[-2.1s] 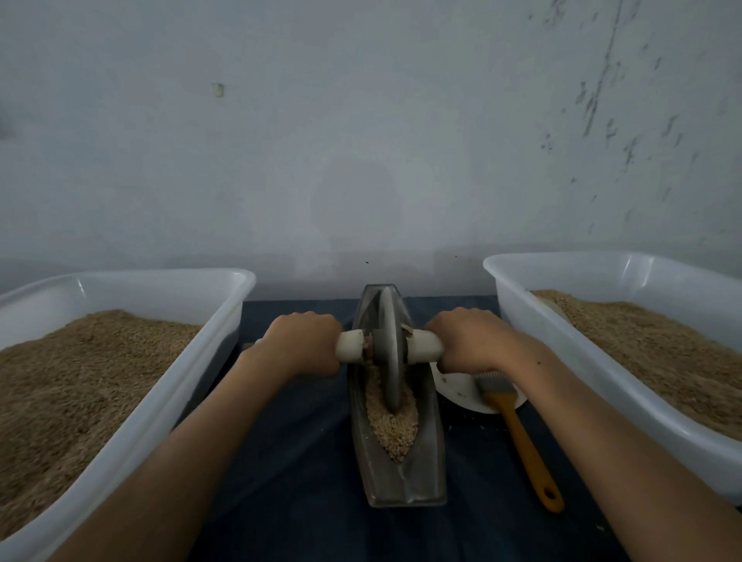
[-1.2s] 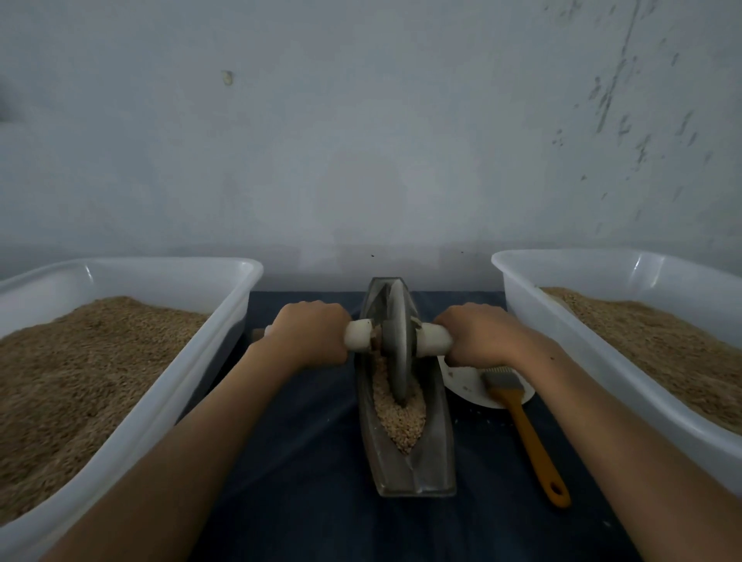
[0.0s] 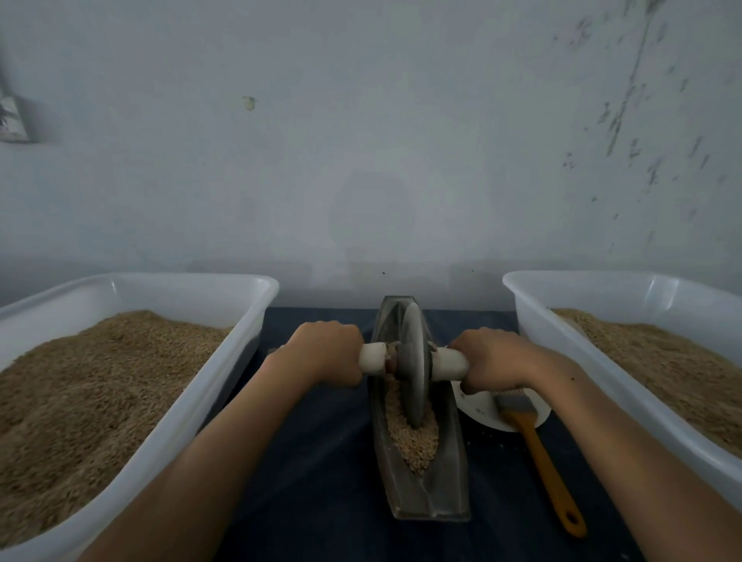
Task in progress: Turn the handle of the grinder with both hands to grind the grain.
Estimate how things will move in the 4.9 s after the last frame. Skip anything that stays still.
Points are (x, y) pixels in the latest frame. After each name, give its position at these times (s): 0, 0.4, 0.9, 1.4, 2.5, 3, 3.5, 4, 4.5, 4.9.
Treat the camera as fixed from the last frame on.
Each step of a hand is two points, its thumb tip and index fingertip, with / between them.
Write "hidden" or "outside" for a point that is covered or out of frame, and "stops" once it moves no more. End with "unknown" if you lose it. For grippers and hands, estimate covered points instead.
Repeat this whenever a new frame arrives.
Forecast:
left hand: (356, 371)/(354, 352) (358, 355)/(357, 338) (358, 353)/(359, 337) (355, 375)/(353, 353) (357, 352)/(356, 338) (358, 358)/(358, 342) (352, 378)/(353, 354) (354, 363)/(354, 346) (356, 353)/(357, 337) (351, 381)/(351, 357)
right hand: (457, 389)/(442, 373) (452, 363)/(444, 357) (454, 366)/(446, 361) (461, 394)/(451, 378) (451, 355)/(445, 352) (455, 362)/(443, 356) (461, 393)/(445, 372) (456, 368)/(444, 358) (454, 358)/(447, 354) (462, 389)/(445, 369)

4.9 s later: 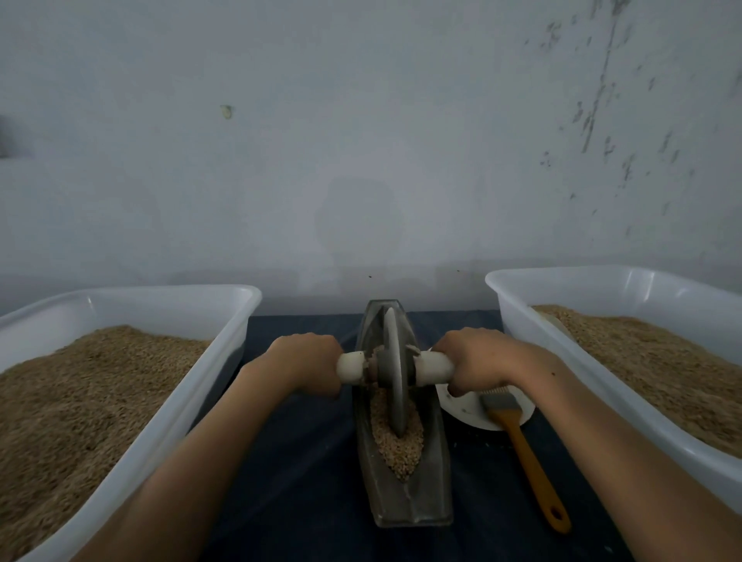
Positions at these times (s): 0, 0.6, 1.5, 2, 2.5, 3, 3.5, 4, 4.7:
metal grinding wheel with white handles: (395, 367) (394, 361) (396, 369) (391, 356) (394, 354) (398, 367) (396, 363) (393, 355) (390, 353)
left hand: (336, 388)/(336, 363) (338, 372)/(337, 354) (337, 388)/(336, 363) (336, 370)/(335, 352) (340, 359)/(341, 343) (337, 381)/(338, 357) (336, 376)/(336, 355) (340, 360)/(338, 344) (337, 359)/(336, 345)
right hand: (447, 390)/(431, 371) (442, 373)/(430, 363) (449, 394)/(430, 372) (441, 364)/(429, 356) (440, 359)/(431, 356) (448, 394)/(432, 374) (445, 384)/(429, 366) (438, 361)/(429, 355) (436, 352)/(432, 352)

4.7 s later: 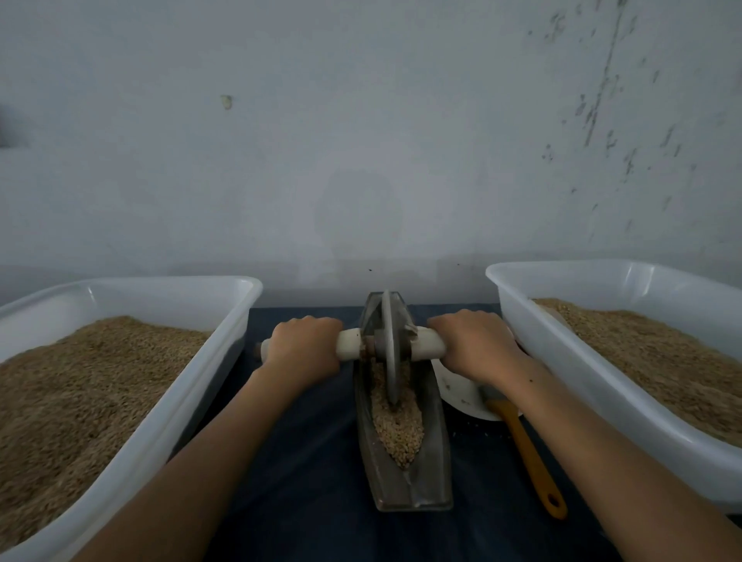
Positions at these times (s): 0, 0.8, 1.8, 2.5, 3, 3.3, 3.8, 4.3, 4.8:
metal grinding wheel with white handles: (391, 344) (395, 347) (400, 357) (398, 358) (395, 356) (394, 349) (398, 357) (397, 354) (393, 345)
left hand: (338, 350)/(337, 336) (339, 352)/(336, 337) (338, 367)/(335, 346) (335, 373)/(335, 351) (335, 373)/(334, 351) (339, 355)/(337, 341) (335, 373)/(334, 350) (335, 364)/(333, 346) (338, 349)/(338, 336)
right hand: (437, 343)/(432, 343) (441, 360)/(431, 351) (450, 386)/(434, 364) (451, 384)/(436, 365) (448, 381)/(433, 361) (444, 365)/(435, 357) (448, 384)/(432, 362) (447, 375)/(433, 361) (442, 349)/(435, 347)

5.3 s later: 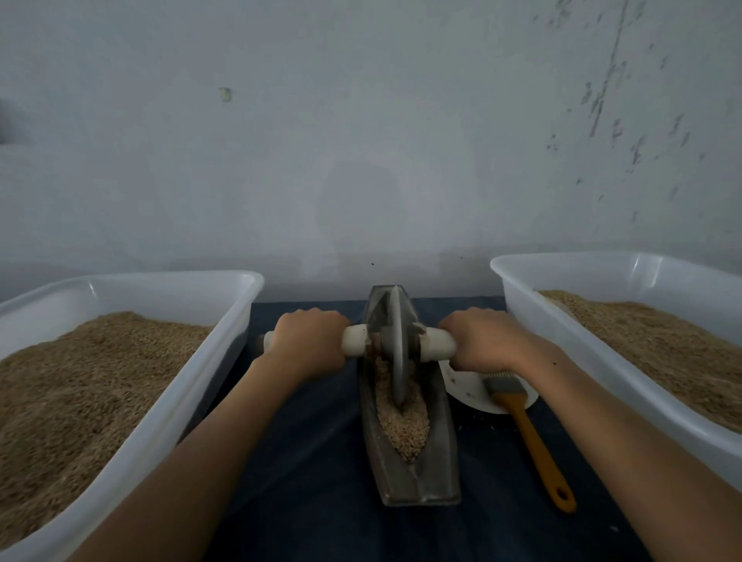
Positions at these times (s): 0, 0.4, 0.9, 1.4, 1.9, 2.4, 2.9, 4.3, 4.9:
left hand: (343, 347)/(343, 332) (340, 368)/(341, 347) (345, 345)/(343, 332) (344, 346)/(346, 331) (341, 367)/(342, 345) (342, 358)/(341, 340) (343, 341)/(345, 328) (342, 341)/(343, 328) (341, 370)/(341, 342)
right hand: (450, 359)/(440, 351) (451, 373)/(437, 355) (447, 354)/(438, 347) (448, 353)/(439, 346) (452, 377)/(438, 358) (450, 365)/(438, 352) (445, 345)/(435, 342) (444, 337)/(440, 336) (451, 368)/(434, 347)

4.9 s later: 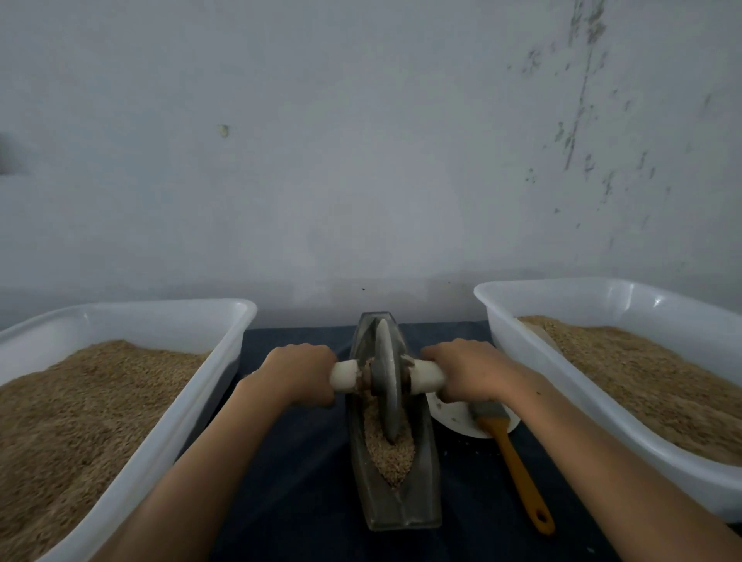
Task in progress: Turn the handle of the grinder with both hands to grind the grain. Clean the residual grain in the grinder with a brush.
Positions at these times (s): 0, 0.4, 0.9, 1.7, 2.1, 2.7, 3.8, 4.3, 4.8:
metal grinding wheel with white handles: (387, 375) (380, 374) (380, 376) (377, 368) (358, 339) (347, 326) (340, 333) (339, 333) (329, 327)
orange-handled brush: (511, 461) (511, 461) (511, 461) (513, 458) (474, 409) (415, 335) (398, 344) (395, 348) (420, 319)
left hand: (330, 397)/(331, 369) (336, 398)/(328, 365) (338, 390)/(323, 372) (335, 384)/(318, 381) (327, 364)/(310, 366) (326, 365)/(310, 365) (323, 368)/(307, 362) (320, 370)/(304, 361) (317, 369)/(301, 360)
right hand: (437, 394)/(420, 373) (435, 395)/(410, 343) (481, 434)/(468, 391) (481, 436)/(474, 384) (497, 402)/(471, 347) (396, 329)/(401, 327) (389, 347)/(393, 358) (384, 352)/(382, 359) (421, 284)/(418, 314)

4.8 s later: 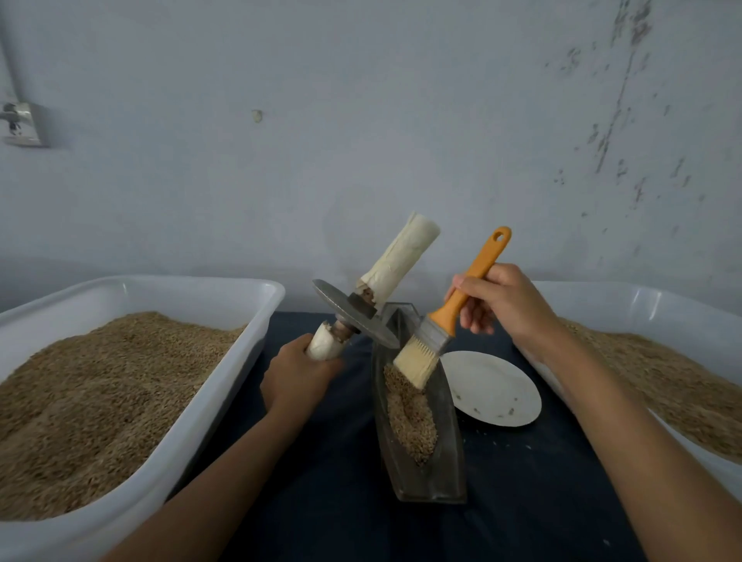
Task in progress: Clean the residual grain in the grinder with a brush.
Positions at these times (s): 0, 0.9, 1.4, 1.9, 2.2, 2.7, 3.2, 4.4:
metal grinding wheel with white handles: (356, 313) (364, 320) (361, 317) (361, 316) (359, 315) (363, 317) (368, 322) (388, 344)
orange-handled brush: (451, 309) (442, 340) (428, 342) (419, 359) (432, 345) (465, 326) (499, 302) (502, 424)
left hand: (342, 352)/(327, 342) (347, 356)/(331, 341) (345, 354)/(332, 342) (345, 353)/(330, 343) (344, 353)/(329, 341) (345, 354)/(330, 343) (349, 356)/(334, 344) (360, 370)/(348, 357)
right hand: (452, 276)/(448, 304) (433, 306)/(438, 332) (418, 315)/(427, 335) (406, 335)/(418, 351) (423, 311)/(432, 336) (471, 298)/(470, 324) (509, 278)/(501, 299) (468, 335)/(431, 296)

